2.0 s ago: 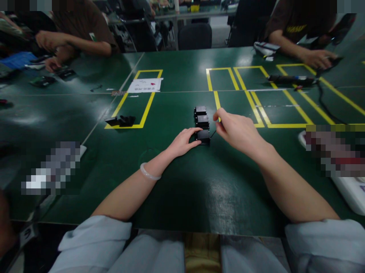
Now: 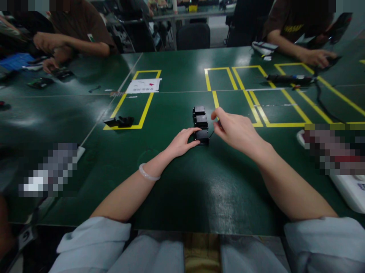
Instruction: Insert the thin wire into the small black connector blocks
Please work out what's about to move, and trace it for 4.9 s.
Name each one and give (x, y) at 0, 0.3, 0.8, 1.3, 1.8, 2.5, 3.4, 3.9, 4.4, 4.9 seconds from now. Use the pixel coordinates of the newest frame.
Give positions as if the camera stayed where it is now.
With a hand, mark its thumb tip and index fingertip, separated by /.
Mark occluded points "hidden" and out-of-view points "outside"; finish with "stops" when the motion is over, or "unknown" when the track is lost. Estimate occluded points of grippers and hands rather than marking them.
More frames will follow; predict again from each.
right hand: (215, 123)/(213, 119) (212, 122)/(215, 121) (214, 124)/(213, 120) (217, 121)/(217, 120) (220, 117)/(218, 116) (216, 119)/(220, 118) (215, 116)/(212, 114) stops

